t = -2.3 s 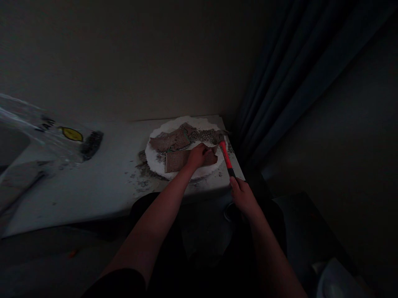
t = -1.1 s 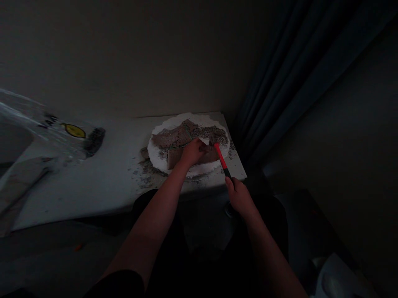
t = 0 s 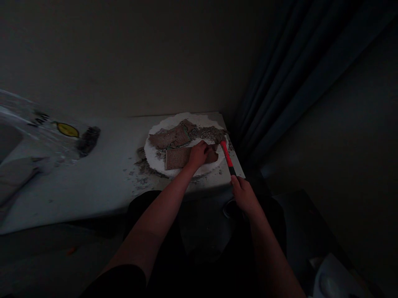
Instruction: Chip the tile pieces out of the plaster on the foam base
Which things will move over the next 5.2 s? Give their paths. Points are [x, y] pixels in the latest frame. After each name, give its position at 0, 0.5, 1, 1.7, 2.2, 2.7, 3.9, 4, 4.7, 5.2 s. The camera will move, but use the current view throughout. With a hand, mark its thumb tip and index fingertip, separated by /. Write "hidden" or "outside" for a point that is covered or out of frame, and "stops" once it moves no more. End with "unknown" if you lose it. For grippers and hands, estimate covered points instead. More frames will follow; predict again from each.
claw hammer with red and black handle: [230, 164] [227, 167] [225, 169] [226, 173] [228, 172] [225, 172] [224, 175] stops
left hand: [208, 149]/[209, 150] [211, 149]/[211, 151] [202, 150]/[206, 147] [199, 159]/[195, 154] [204, 173]/[197, 154] [203, 169]/[199, 155] [216, 173]/[217, 168] [220, 177]/[221, 172] [221, 181]/[224, 176] [221, 182]/[226, 175]
right hand: [232, 176]/[229, 185] [229, 180]/[228, 189] [227, 181]/[226, 190] [228, 184]/[228, 194] [228, 178]/[225, 188] [223, 180]/[223, 187] [221, 180]/[221, 188] [220, 180]/[221, 187] [222, 183]/[226, 189] [221, 184]/[225, 190]

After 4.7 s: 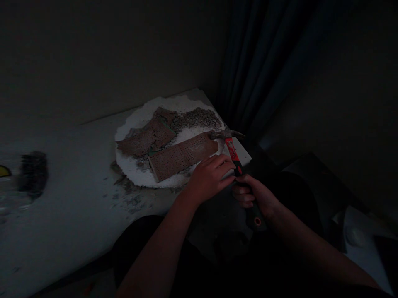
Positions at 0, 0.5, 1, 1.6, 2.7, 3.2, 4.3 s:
left hand: [234, 177]/[235, 170] [234, 179]/[237, 168] [233, 180]/[238, 167] [233, 180]/[238, 168] [237, 186]/[230, 181] [238, 187]/[231, 181] [224, 181]/[222, 176]

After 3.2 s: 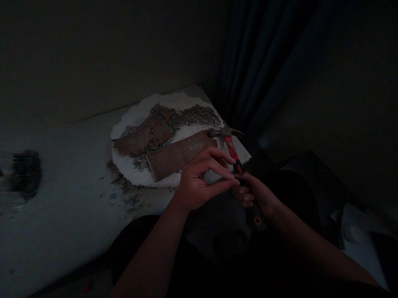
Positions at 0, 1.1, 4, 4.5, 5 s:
claw hammer with red and black handle: [238, 166] [239, 168] [197, 119] stops
left hand: [238, 186]/[231, 180] [223, 180]/[221, 174] [215, 209]/[217, 209] unknown
right hand: [236, 176]/[237, 183] [237, 177]/[236, 182] [206, 137]/[206, 136] stops

